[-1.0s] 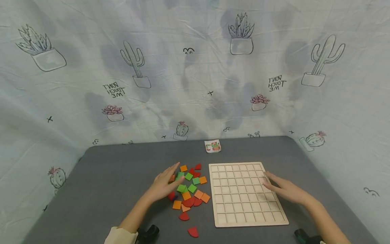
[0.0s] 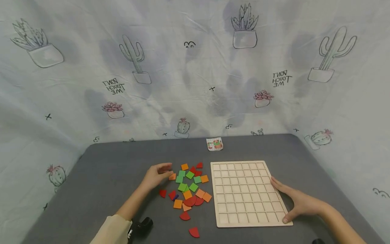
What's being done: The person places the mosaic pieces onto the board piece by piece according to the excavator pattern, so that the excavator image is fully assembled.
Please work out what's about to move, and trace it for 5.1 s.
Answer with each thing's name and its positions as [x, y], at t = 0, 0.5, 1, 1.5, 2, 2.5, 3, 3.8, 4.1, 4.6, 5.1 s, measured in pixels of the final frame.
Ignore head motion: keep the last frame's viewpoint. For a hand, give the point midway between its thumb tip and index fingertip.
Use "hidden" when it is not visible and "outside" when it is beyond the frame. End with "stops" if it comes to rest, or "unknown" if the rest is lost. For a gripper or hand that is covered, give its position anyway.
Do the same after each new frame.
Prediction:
red quarter-circle tile: [200, 165] [200, 165] [201, 165] [200, 165] [200, 162] [210, 164] [227, 167] [239, 170] stops
left hand: [170, 170] [192, 164] [200, 166] [201, 167] [200, 163] [211, 164] [228, 169] [242, 172] stops

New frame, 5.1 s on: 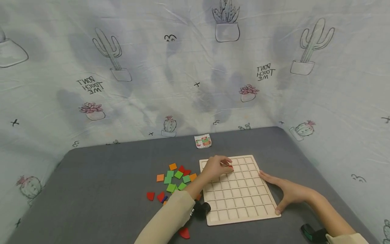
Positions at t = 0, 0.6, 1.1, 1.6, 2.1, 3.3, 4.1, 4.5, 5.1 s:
orange square tile: [160, 178] [160, 178] [160, 178] [160, 178] [159, 178] [157, 176] [190, 169] [210, 168] [231, 167]
left hand: [231, 167] [198, 163] [164, 171] [160, 177] [159, 179] [157, 176] [191, 170] [211, 168] [232, 168]

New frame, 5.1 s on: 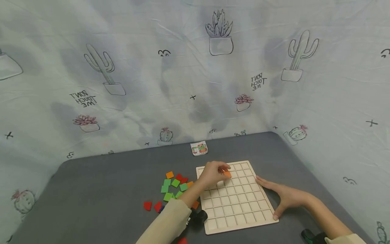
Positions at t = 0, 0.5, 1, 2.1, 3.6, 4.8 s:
red quarter-circle tile: [179, 177] [179, 177] [179, 177] [179, 177] [179, 172] [181, 168]
left hand: [229, 175] [235, 175] [235, 173] [165, 182] [179, 173] [182, 170]

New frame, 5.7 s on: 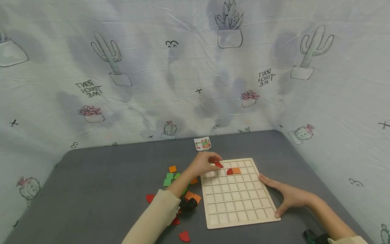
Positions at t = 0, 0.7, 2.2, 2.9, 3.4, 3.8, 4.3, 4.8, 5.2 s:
red quarter-circle tile: [219, 165] [242, 170] stops
left hand: [220, 166] [245, 171] [246, 171] [246, 170] [239, 170] [207, 173] [170, 183] [153, 197] [154, 200]

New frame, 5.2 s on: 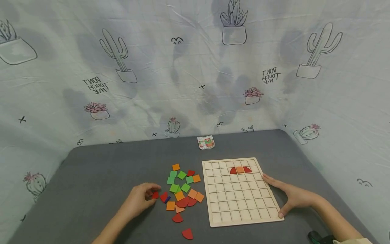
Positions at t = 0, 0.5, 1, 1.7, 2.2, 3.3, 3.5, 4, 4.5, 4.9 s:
red quarter-circle tile: [155, 195] [155, 194] [157, 191] [198, 180] [209, 177] [211, 178] stops
left hand: [157, 197] [157, 196] [159, 192] [201, 182] [212, 180] [214, 178] [212, 179] [189, 174] [170, 177] [169, 179]

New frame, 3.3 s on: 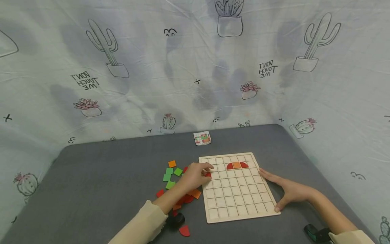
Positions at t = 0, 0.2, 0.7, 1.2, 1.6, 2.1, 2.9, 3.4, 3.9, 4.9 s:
green square tile: [167, 178] [167, 178] [167, 178] [167, 178] [167, 177] [165, 179] [163, 178] [160, 173] [178, 174] [215, 173]
left hand: [211, 175] [208, 176] [185, 172] [166, 175] [165, 177] [165, 179] [163, 179] [161, 175] [179, 175] [217, 176]

